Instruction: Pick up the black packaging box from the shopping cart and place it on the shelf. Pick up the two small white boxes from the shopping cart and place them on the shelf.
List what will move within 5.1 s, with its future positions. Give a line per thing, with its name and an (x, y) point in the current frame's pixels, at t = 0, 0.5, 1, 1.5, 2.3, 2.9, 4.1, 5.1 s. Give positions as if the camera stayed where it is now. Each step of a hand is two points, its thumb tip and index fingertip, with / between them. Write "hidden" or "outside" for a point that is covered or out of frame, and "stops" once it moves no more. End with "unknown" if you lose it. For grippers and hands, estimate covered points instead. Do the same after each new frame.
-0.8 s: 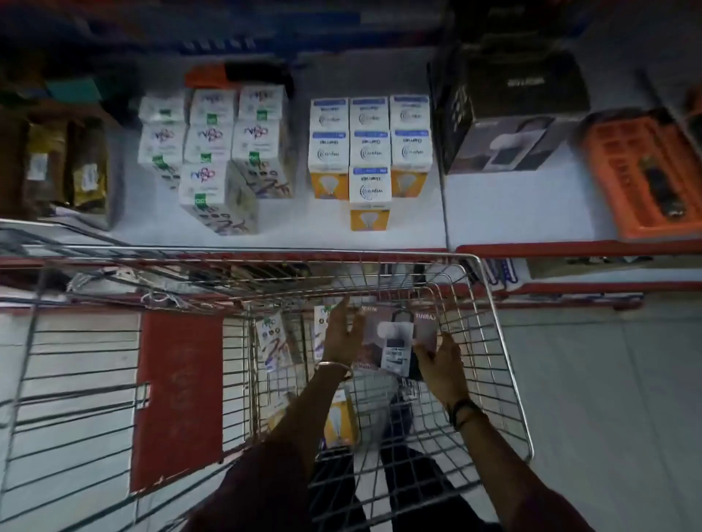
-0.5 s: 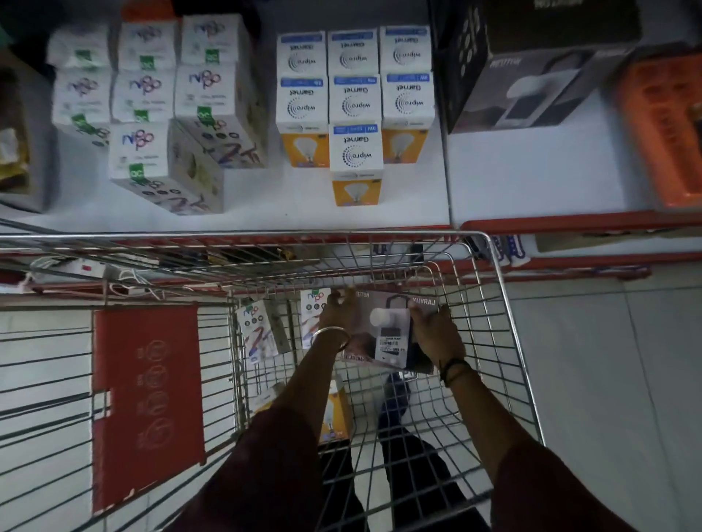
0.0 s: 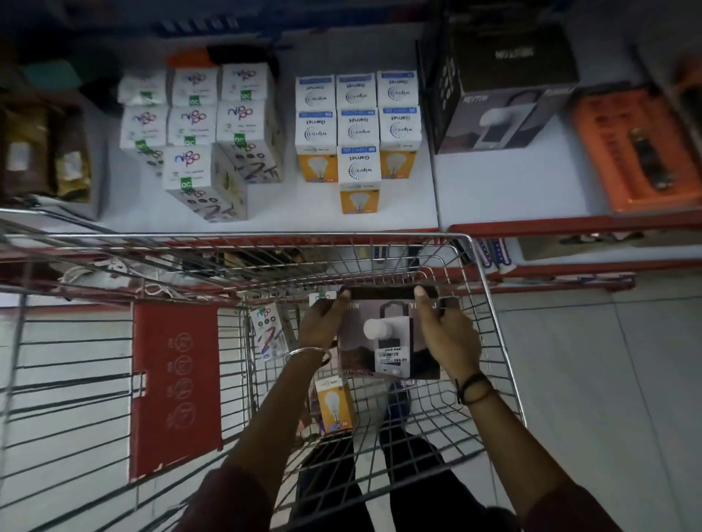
black Neuton box: (388, 332) (448, 261) (523, 155) (506, 168) (516, 172) stops
white and orange Wipro bulb box: (282, 406) (282, 406) hidden hidden (287, 418) (292, 417) (307, 182) (307, 180)
white and orange Wipro bulb box: (333, 404) (333, 404) (333, 404) (333, 404) (335, 404) (337, 403) (405, 173) (403, 180)
left hand: (347, 290)/(346, 308) (395, 262)/(386, 286) (497, 176)/(477, 148) (487, 182)/(472, 158) (285, 393)/(274, 374) (281, 419)/(285, 386) (280, 203)/(302, 152) (265, 330)/(254, 299)
right hand: (421, 290)/(429, 317) (539, 237)/(545, 250) (623, 149)/(625, 139) (585, 161)/(577, 167) (332, 382)/(335, 357) (336, 400)/(337, 373) (397, 196)/(414, 136) (318, 311)/(322, 285)

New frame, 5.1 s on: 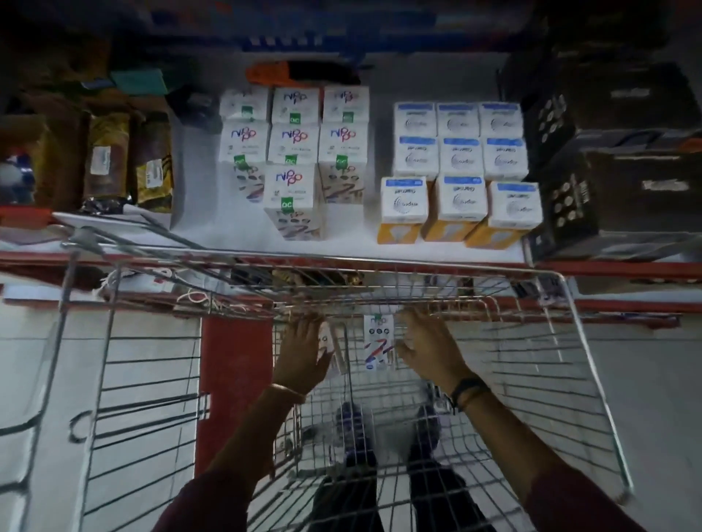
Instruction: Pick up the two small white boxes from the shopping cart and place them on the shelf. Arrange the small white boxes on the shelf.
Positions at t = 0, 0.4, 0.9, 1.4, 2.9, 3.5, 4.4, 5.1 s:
white and orange Wipro bulb box: (403, 208) (403, 208) (403, 208) (403, 208) (403, 208) (403, 208) (406, 202) (417, 198)
white Nippo bulb box: (327, 344) (327, 350) (330, 371) (295, 341) (238, 199) stops
white Nippo bulb box: (378, 341) (373, 342) (372, 367) (374, 330) (340, 202) (337, 200) (343, 198) (343, 198)
left hand: (331, 354)/(320, 320) (327, 372)/(314, 317) (331, 379)/(319, 353) (291, 355)/(295, 297) (232, 189)/(195, 165) (238, 188)/(238, 204) (425, 238)/(406, 195) (427, 214)/(400, 175)
right hand: (393, 340)/(396, 311) (375, 368)/(375, 310) (375, 386)/(376, 347) (365, 354)/(371, 283) (332, 225)/(356, 152) (363, 220)/(354, 169) (501, 217)/(542, 180) (504, 227)/(523, 184)

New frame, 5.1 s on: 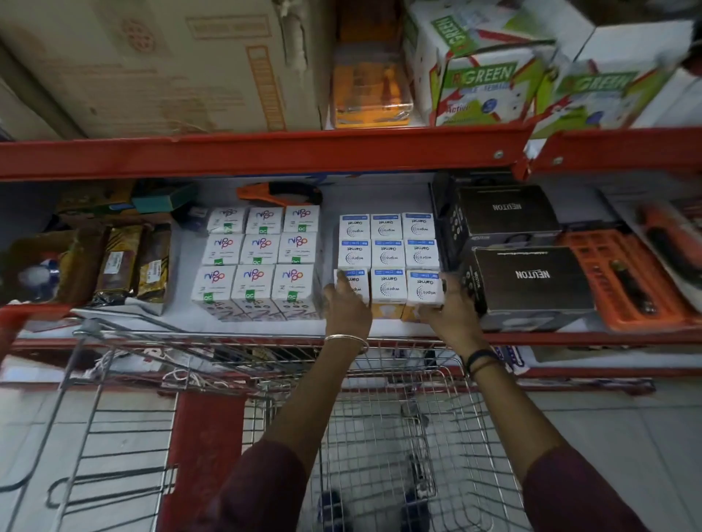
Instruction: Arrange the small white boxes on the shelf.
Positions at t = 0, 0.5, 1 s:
left hand: (360, 300)/(339, 271) (362, 296)/(346, 270) (489, 290)/(479, 263)
right hand: (419, 309)/(431, 275) (419, 310)/(435, 277) (552, 285)/(571, 264)

